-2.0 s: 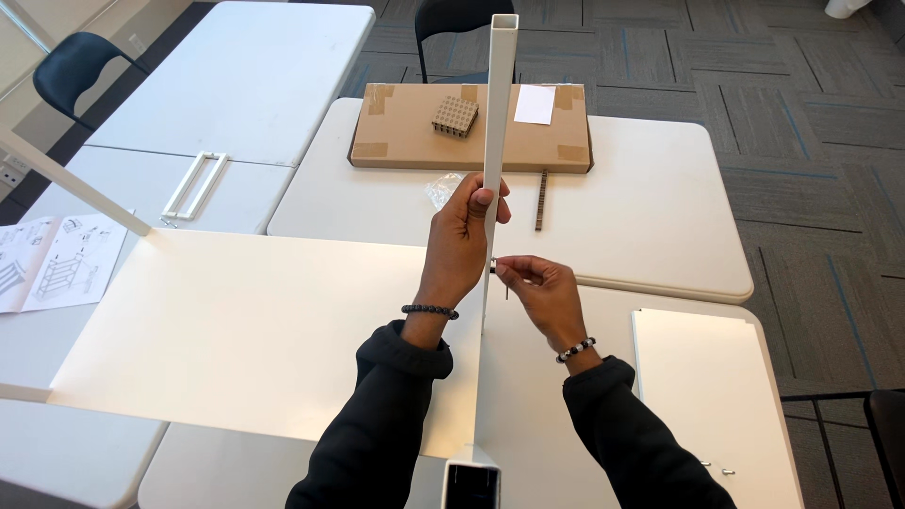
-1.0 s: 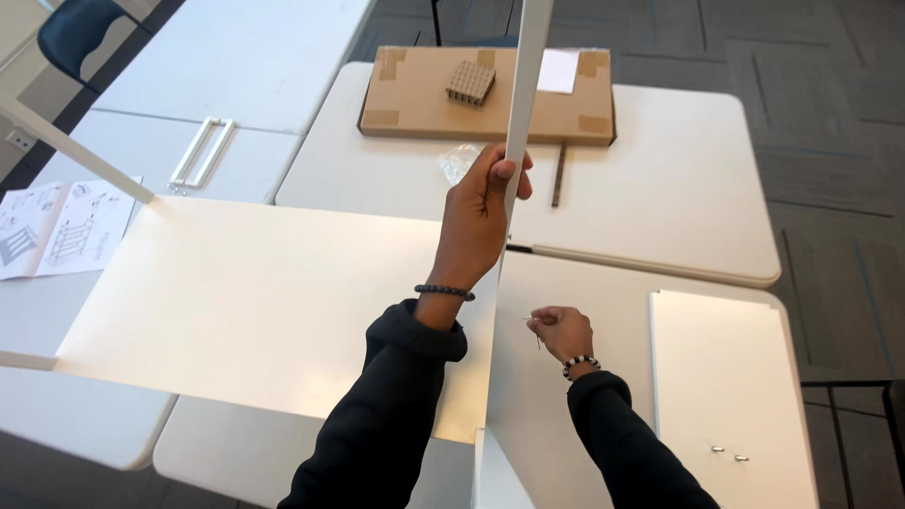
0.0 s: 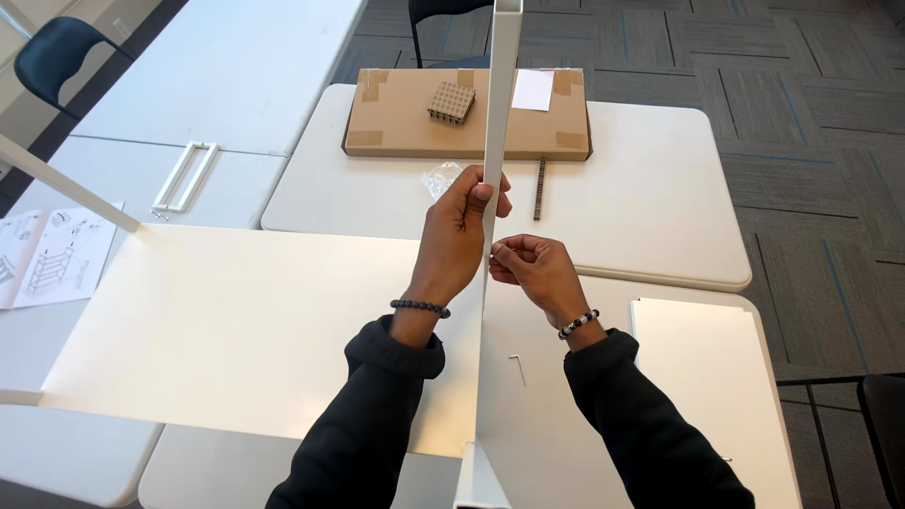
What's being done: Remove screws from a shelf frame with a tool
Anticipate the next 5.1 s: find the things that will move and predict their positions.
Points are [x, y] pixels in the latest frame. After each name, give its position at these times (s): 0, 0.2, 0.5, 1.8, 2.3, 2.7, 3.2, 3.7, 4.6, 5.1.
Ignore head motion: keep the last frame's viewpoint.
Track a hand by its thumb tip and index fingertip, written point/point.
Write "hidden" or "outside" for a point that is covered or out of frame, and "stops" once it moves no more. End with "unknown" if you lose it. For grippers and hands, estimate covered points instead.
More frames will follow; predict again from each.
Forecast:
small silver screw: [491, 256] [492, 258] [493, 254] [492, 259] [493, 259] [492, 259] [496, 259] [501, 254] [731, 484] outside
left hand: [485, 182]/[506, 191] [487, 183]/[510, 193] [489, 183]/[509, 193] [488, 186]/[508, 195] [486, 188]/[509, 197] [484, 189]/[506, 199] [487, 189]/[507, 199] [487, 191]/[508, 201] [465, 348]/[473, 316] [483, 490]/[488, 488]
right hand: [495, 250]/[491, 250] [494, 259]/[496, 246] [505, 243]/[515, 227] [495, 251]/[511, 242] [494, 267]/[519, 261] [495, 252]/[495, 259] [492, 267]/[495, 257] [507, 257]/[532, 252] [730, 494]/[733, 485] outside

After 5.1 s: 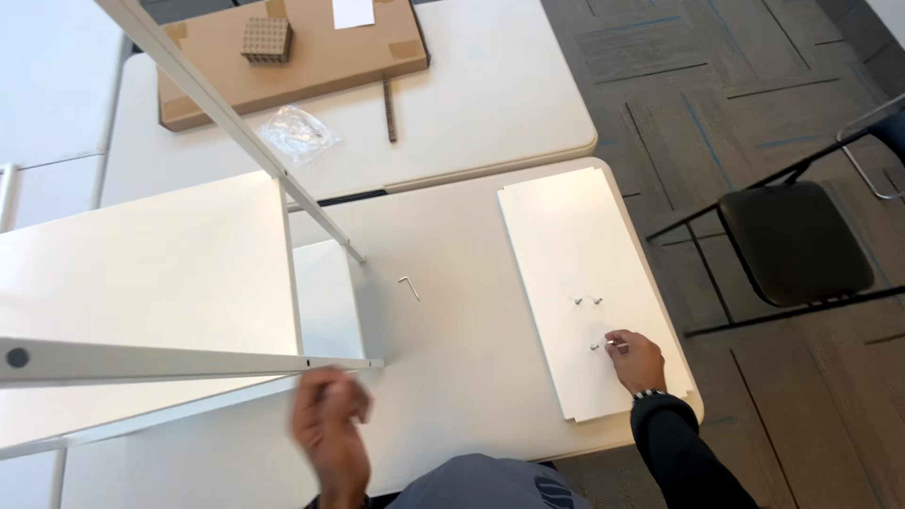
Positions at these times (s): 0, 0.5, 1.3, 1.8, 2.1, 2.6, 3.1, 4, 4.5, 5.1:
L-shaped metal hex key: [410, 286] [410, 286] [378, 382] [352, 463] outside outside outside outside outside outside
left hand: [325, 393]/[332, 390] [383, 402]/[394, 402] outside outside outside outside outside outside outside outside
right hand: [610, 349]/[609, 343] [522, 333]/[512, 328] [408, 299]/[414, 297] [351, 457]/[359, 449] outside outside outside outside outside outside

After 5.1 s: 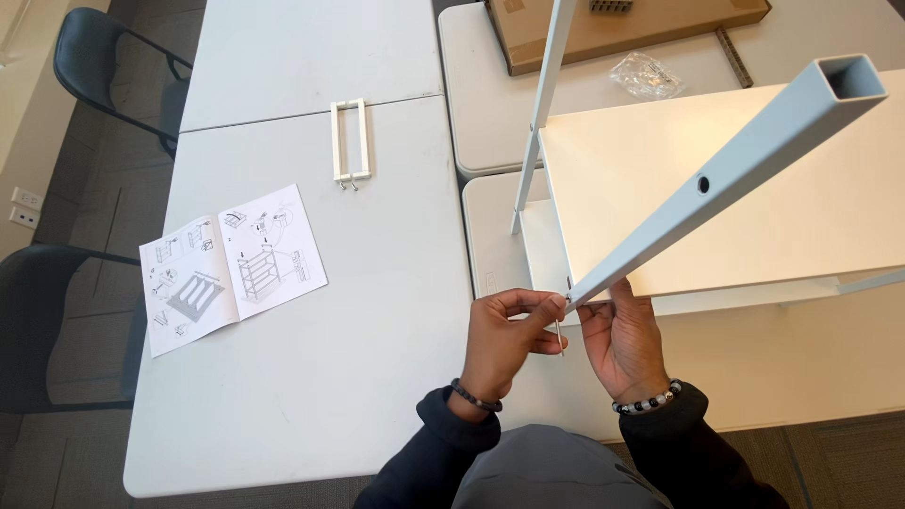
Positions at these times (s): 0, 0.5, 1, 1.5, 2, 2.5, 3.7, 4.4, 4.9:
L-shaped metal hex key: [559, 328] [558, 326] [555, 319] [557, 319] [567, 326] [552, 292] [551, 288] [553, 325] [551, 326]
left hand: [566, 300]/[561, 299] [564, 297]/[559, 299] [578, 355]/[568, 290] [569, 353]/[570, 313] [566, 315]/[576, 325] [560, 269]/[556, 262] [556, 285]/[567, 282] [548, 321]/[559, 326] [547, 319]/[560, 317]
right hand: [615, 270]/[604, 250] [614, 267]/[607, 245] [612, 269]/[608, 245] [612, 266]/[604, 248] [615, 270]/[617, 247] [617, 279]/[619, 257] [607, 275]/[595, 266] [612, 279]/[618, 249] [610, 281]/[600, 276]

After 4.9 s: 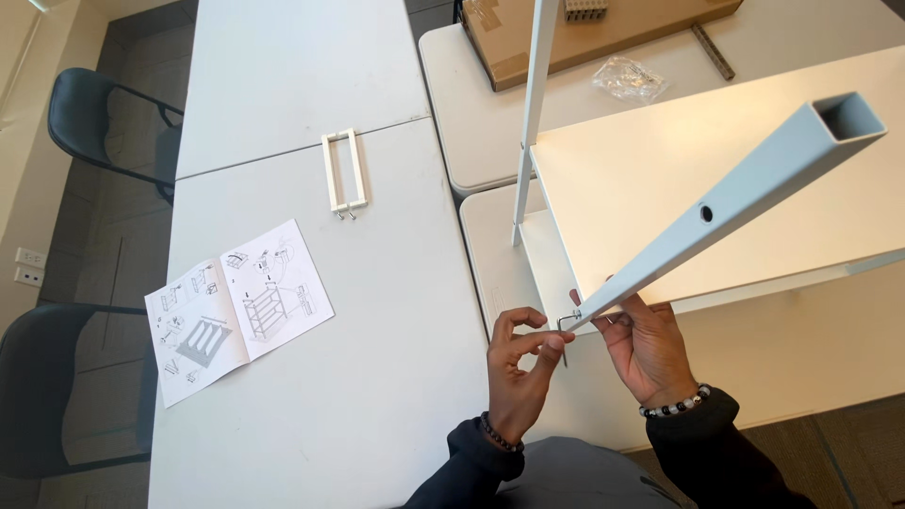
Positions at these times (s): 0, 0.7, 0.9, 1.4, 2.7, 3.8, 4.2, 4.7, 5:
L-shaped metal hex key: [561, 338] [562, 319] [564, 340] [561, 327] [515, 361] hidden hidden hidden hidden
left hand: [557, 331]/[570, 327] [563, 324]/[565, 316] [572, 328]/[565, 313] [572, 327]/[571, 313] [511, 347]/[512, 349] [577, 311]/[582, 306] [570, 298]/[579, 340] [579, 308]/[577, 315] [551, 306]/[559, 316]
right hand: [616, 285]/[606, 281] [619, 288]/[621, 260] [619, 285]/[619, 256] [619, 287]/[620, 258] [623, 283]/[623, 254] [617, 280]/[616, 252] stops

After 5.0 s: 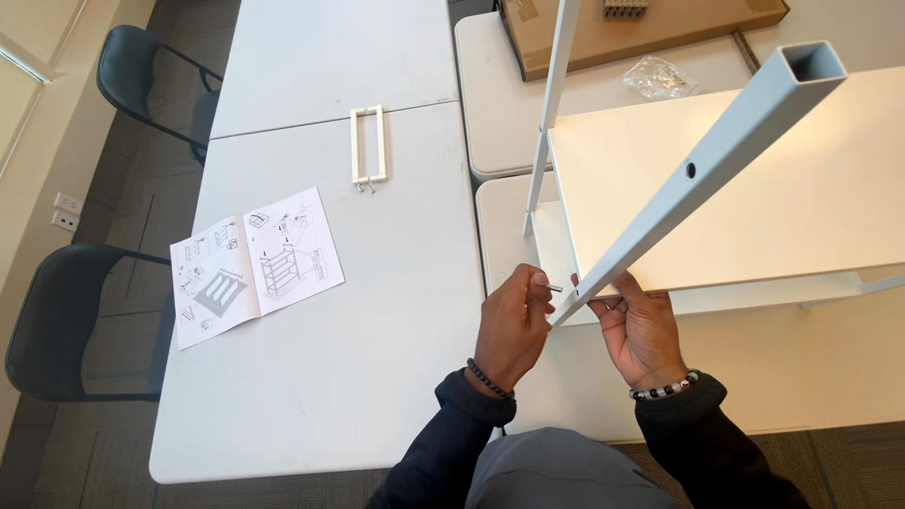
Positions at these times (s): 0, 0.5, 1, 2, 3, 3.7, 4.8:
L-shaped metal hex key: hidden hidden hidden hidden hidden [510, 356] [499, 214]
small silver screw: [554, 287] [550, 310] [519, 341] [353, 199] stops
left hand: [545, 277]/[553, 289] [538, 300]/[543, 308] [509, 324]/[524, 333] [374, 320]/[369, 280] [392, 327]/[390, 299] [504, 360]/[504, 362] [516, 230]/[516, 231]
right hand: [611, 270]/[617, 244] [613, 282]/[609, 259] [521, 349]/[519, 326] [353, 199]/[355, 200] [475, 334]/[478, 330] [518, 353]/[519, 356] [573, 157]/[584, 133]

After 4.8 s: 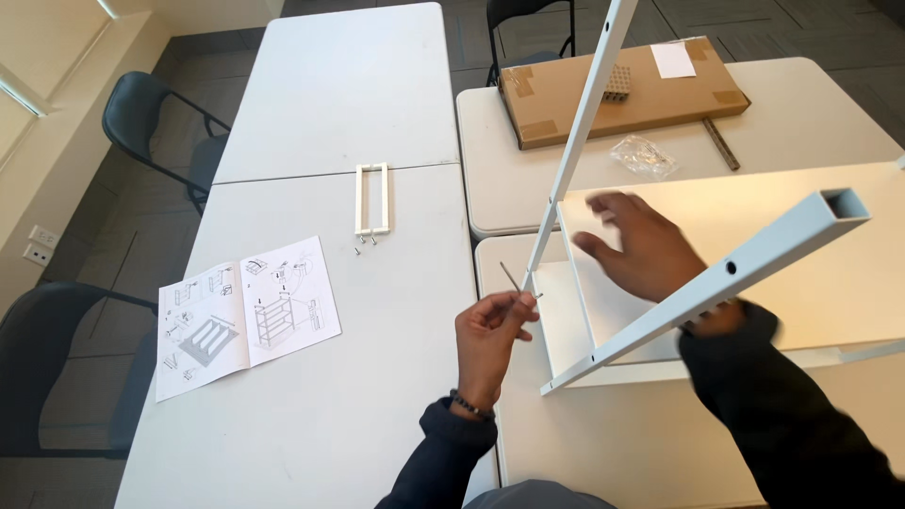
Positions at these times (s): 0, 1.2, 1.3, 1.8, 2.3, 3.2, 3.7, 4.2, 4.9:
L-shaped metal hex key: [515, 281] [534, 221] [534, 221] [537, 219] [536, 225] [535, 228] [543, 233] [540, 225] [536, 244]
small silver screw: [550, 201] [546, 235] [547, 235] [549, 233] [553, 234] [548, 235] [552, 237] [555, 229] [554, 251]
left hand: [532, 298]/[530, 298] [541, 233]/[533, 224] [541, 234]/[534, 225] [543, 233]/[537, 226] [541, 202]/[535, 208] [541, 230]/[545, 203] [546, 220]/[545, 211] [538, 221]/[537, 222] [532, 240]/[532, 231]
right hand: [585, 234]/[593, 212] [564, 222]/[561, 220] [565, 222]/[562, 220] [565, 222]/[561, 217] [566, 223]/[565, 221] [563, 222]/[565, 226] [570, 230]/[560, 219] [575, 234]/[566, 220] [597, 237]/[582, 230]

